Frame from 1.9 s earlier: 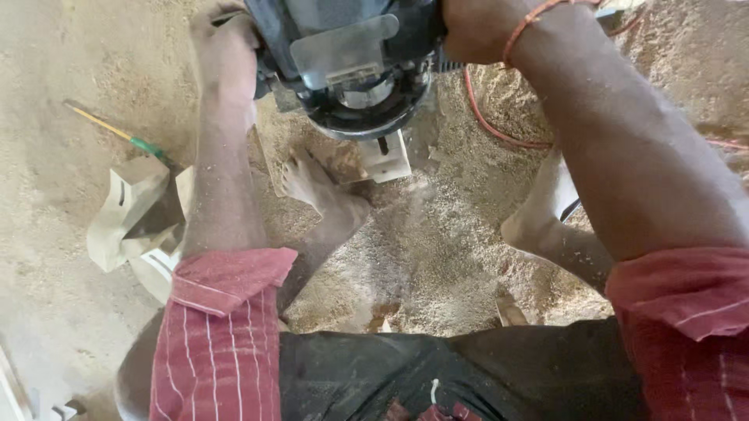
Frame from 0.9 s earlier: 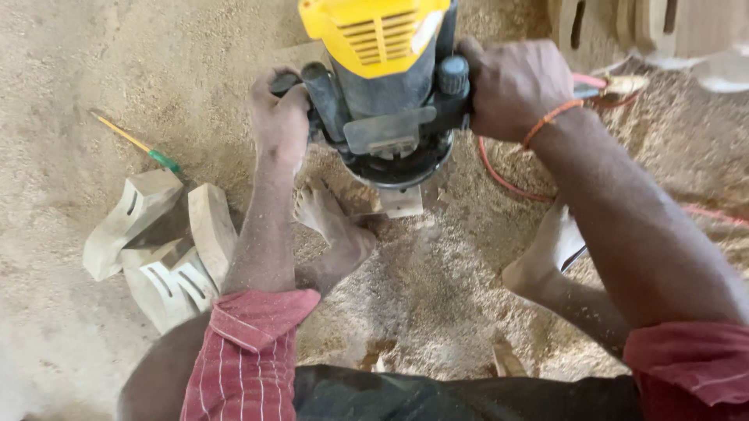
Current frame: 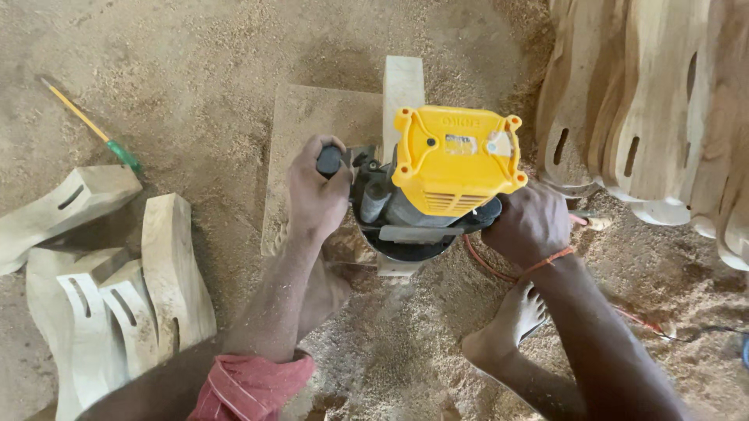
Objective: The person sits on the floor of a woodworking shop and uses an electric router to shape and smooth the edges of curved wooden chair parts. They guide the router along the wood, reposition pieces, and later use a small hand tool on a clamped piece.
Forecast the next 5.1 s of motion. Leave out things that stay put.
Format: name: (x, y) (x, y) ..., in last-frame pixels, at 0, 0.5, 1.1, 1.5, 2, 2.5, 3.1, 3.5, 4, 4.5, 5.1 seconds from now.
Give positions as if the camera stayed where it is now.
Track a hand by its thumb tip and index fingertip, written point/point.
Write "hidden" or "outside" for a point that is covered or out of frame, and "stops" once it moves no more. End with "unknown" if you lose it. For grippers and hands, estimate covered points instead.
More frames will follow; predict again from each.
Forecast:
yellow and black electric router: (433, 181) (425, 176) (437, 168) (438, 195) (439, 149) (439, 160) (435, 167) (440, 144) (436, 176) (435, 155) (438, 163)
left hand: (339, 173)/(340, 158) (341, 165)/(339, 159) (342, 160)/(342, 153) (343, 180)/(342, 168) (343, 137)/(343, 131) (346, 152)/(344, 142) (344, 158)/(342, 152) (344, 139)/(344, 134) (348, 166)/(343, 155) (346, 145)/(343, 146) (344, 155)/(341, 145)
right hand: (486, 203)/(488, 194) (483, 197)/(485, 185) (489, 193)/(494, 182) (477, 208)/(483, 199) (492, 186)/(490, 149) (493, 194)/(496, 170) (488, 193)/(491, 182) (491, 190)/(491, 150) (481, 198)/(487, 191) (490, 187)/(492, 167) (489, 194)/(490, 179)

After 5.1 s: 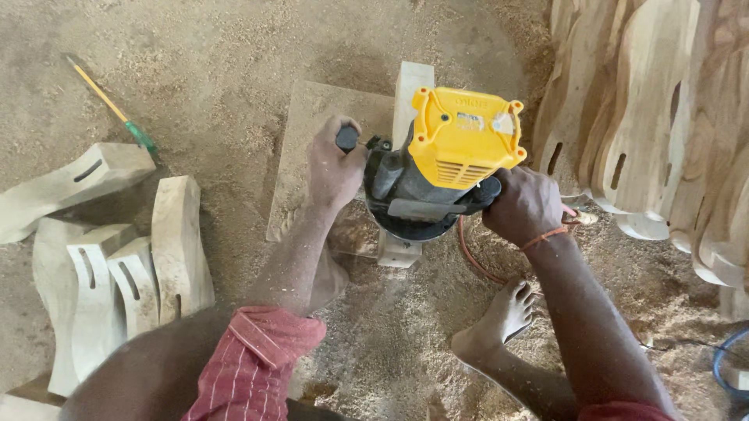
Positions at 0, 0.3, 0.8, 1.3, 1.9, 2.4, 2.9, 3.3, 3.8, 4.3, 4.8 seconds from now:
yellow and black electric router: (442, 161) (439, 188) (434, 199) (430, 224) (441, 191) (435, 209) (429, 231) (486, 208) (643, 271) (519, 271) (505, 291)
left hand: (357, 148)/(355, 139) (359, 165)/(356, 155) (354, 180)/(353, 165) (352, 203)/(351, 190) (357, 167)/(357, 150) (354, 179)/(355, 165) (353, 202)/(350, 185) (380, 174)/(379, 157) (527, 185)/(481, 140) (531, 184)/(497, 193) (494, 197)/(469, 204)
right hand: (487, 193)/(488, 180) (478, 199)/(480, 192) (481, 212)/(480, 207) (478, 240)/(479, 227) (483, 209)/(484, 203) (480, 222)/(479, 212) (476, 247)/(476, 220) (527, 243)/(532, 204) (609, 287)/(626, 258) (528, 290)/(524, 267) (516, 278)/(502, 272)

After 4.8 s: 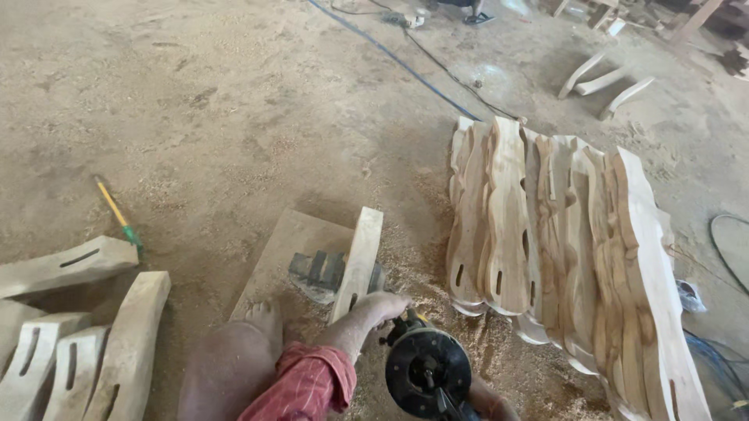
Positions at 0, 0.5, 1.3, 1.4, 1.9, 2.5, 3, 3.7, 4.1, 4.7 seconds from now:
yellow and black electric router: (427, 363) (450, 368) (465, 346) (466, 348) (462, 343) stops
thin metal rod (vise handle): hidden hidden hidden hidden hidden outside hidden hidden outside (397, 378)
left hand: (417, 294)/(402, 305) (439, 310)/(418, 322) (402, 289)/(390, 277) (380, 299)/(364, 275) (348, 360)/(337, 300) (335, 363)/(327, 296) (343, 367)/(338, 299) (363, 352)/(334, 295) (362, 343)/(328, 299) (362, 277)/(342, 269)
right hand: (437, 360)/(428, 358) (455, 352)/(443, 358) (476, 371)/(465, 376) (483, 375)/(473, 379) (686, 405)/(679, 386) outside outside outside outside (398, 374)/(396, 363)

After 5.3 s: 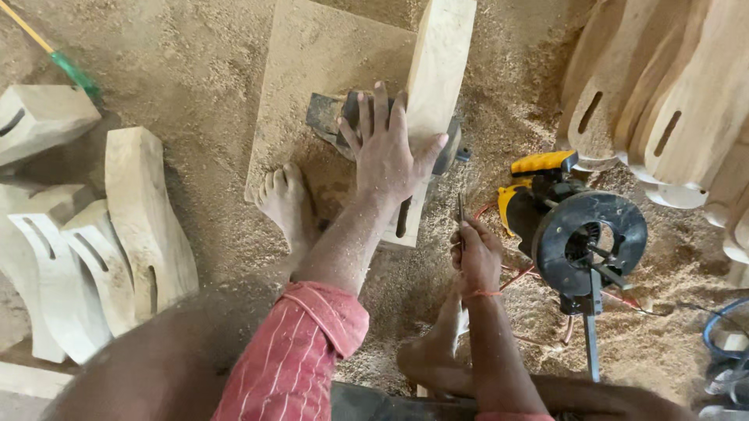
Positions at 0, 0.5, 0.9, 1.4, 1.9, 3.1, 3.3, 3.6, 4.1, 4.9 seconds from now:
thin metal rod (vise handle): (461, 222) (462, 184) (466, 182) (493, 152) (494, 142) (480, 147) (464, 166) (490, 134) (478, 150) hidden
left hand: (442, 136)/(396, 93) (431, 130)/(397, 92) (432, 128)/(399, 91) (456, 137)/(397, 84) (455, 139)/(403, 94) (455, 136)/(402, 97) (457, 136)/(405, 100) (459, 135)/(403, 101) (457, 134)/(404, 100) (443, 128)/(418, 81)
right hand: (463, 222)/(457, 214) (463, 188)/(460, 180) (467, 190)/(469, 178) (499, 143)/(501, 134) (507, 130)/(497, 121) (469, 144)/(470, 140) (486, 129)/(477, 128) (509, 113)/(506, 108) (479, 146)/(491, 138) (471, 143)/(482, 151)

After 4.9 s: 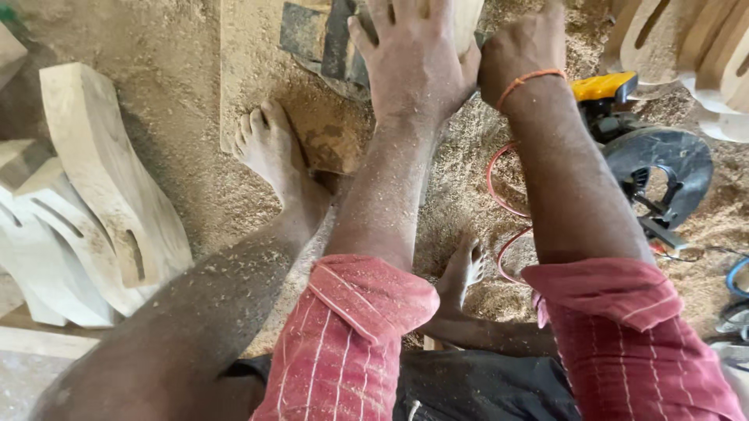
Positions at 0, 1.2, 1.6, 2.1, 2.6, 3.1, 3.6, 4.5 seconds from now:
right hand: (493, 62)/(507, 73) (491, 89)/(510, 78) (488, 97)/(504, 81) (489, 76)/(505, 75) (491, 86)/(505, 84) (465, 106)/(466, 105) (461, 105)/(464, 94) (465, 102)/(452, 116)

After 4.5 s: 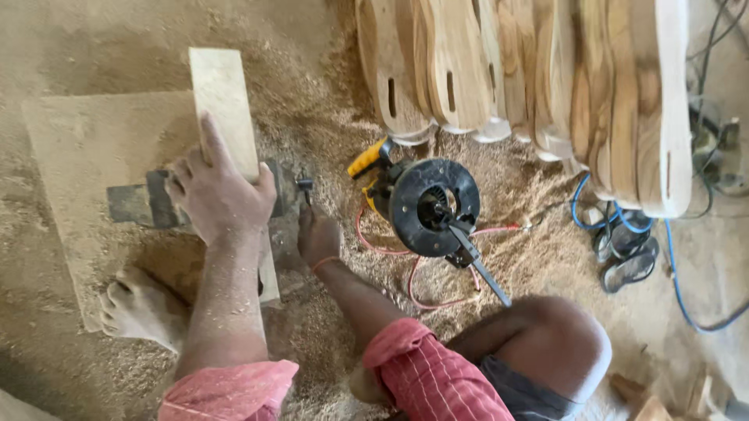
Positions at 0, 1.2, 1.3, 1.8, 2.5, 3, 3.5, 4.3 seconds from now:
thin metal rod (vise handle): (308, 199) (324, 175) (322, 155) (314, 149) (310, 204) (307, 198) (300, 211) (320, 200)
right hand: (299, 197)/(300, 210) (326, 163)/(321, 172) (323, 144)/(320, 155) (306, 130)/(308, 145) (315, 212)/(304, 209) (291, 210)/(293, 211) (299, 228)/(307, 221) (327, 194)/(319, 192)

